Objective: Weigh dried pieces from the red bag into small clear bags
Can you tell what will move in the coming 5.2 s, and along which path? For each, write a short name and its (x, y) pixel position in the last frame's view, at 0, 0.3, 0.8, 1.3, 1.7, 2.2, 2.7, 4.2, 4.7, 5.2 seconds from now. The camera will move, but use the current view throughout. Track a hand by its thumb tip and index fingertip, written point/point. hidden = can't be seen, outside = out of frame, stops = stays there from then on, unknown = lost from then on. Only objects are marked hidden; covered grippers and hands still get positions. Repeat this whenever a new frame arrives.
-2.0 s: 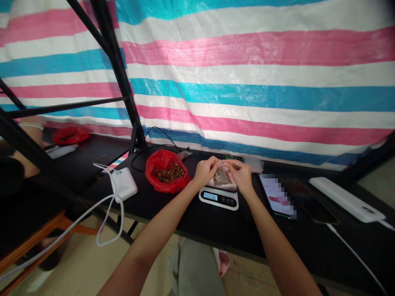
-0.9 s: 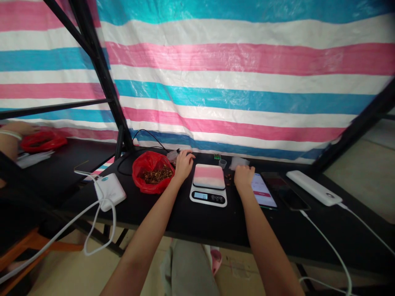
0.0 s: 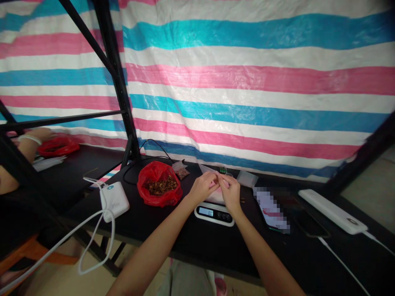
empty small clear bag: (209, 172) (208, 173) (211, 172) (212, 167) (214, 170) (210, 172) (216, 183) (216, 182) (210, 187) (210, 187)
left hand: (220, 184)/(217, 184) (215, 180)/(217, 182) (209, 178)/(207, 181) (214, 181)/(216, 179) (210, 179)/(211, 171) (214, 184)/(221, 180) (222, 193)/(222, 173) (221, 188)/(219, 178) (211, 171)/(206, 160) (196, 162)/(198, 161)
right hand: (218, 177)/(213, 175) (218, 177)/(213, 176) (220, 178)/(217, 179) (217, 179)/(216, 179) (217, 181)/(215, 181) (222, 179)/(219, 179) (222, 180)/(218, 179) (228, 175)/(224, 177) (236, 203)/(239, 188) (239, 209)/(232, 202)

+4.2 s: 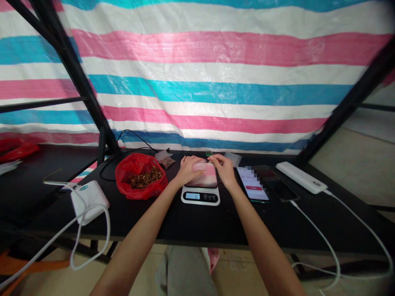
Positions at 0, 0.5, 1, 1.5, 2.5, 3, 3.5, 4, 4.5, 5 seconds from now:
small clear plastic cup: hidden (214, 161) (214, 161) (214, 161) (214, 161) (215, 160) (222, 167) (238, 266) (243, 266) (238, 262)
left hand: (207, 172)/(205, 162) (195, 157)/(190, 146) (179, 149)/(181, 148) (185, 153)/(184, 151) (175, 151)/(172, 147) (176, 152)/(173, 148) (191, 154)/(187, 147) (245, 288)/(226, 238) (247, 282)/(242, 262) (239, 273)/(234, 259)
right hand: (212, 158)/(209, 160) (223, 183)/(224, 169) (225, 189)/(218, 183) (225, 180)/(216, 172) (226, 174)/(221, 170) (215, 163)/(214, 159) (223, 172)/(226, 164) (248, 272)/(239, 246) (247, 217)/(239, 198) (226, 185)/(219, 184)

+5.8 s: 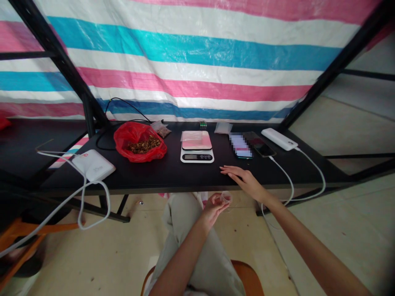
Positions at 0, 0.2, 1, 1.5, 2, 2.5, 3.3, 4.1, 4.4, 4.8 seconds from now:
small clear plastic cup: (226, 197) (227, 197) (228, 198) (228, 198) (228, 201) (234, 195) (227, 166) (221, 151) (220, 146) (221, 147)
left hand: (226, 203)/(223, 197) (226, 202)/(222, 198) (228, 205)/(224, 202) (228, 204)/(223, 200) (228, 206)/(224, 203) (231, 199)/(231, 192) (224, 167)/(222, 165) (209, 156)/(205, 144) (164, 142)/(166, 138) (172, 151)/(174, 151)
right hand: (229, 175)/(221, 173) (230, 179)/(221, 177) (229, 187)/(220, 179) (232, 191)/(223, 183) (234, 180)/(226, 177) (243, 192)/(229, 191) (229, 161)/(221, 162) (222, 153)/(221, 144) (219, 150)/(218, 140) (247, 173)/(244, 167)

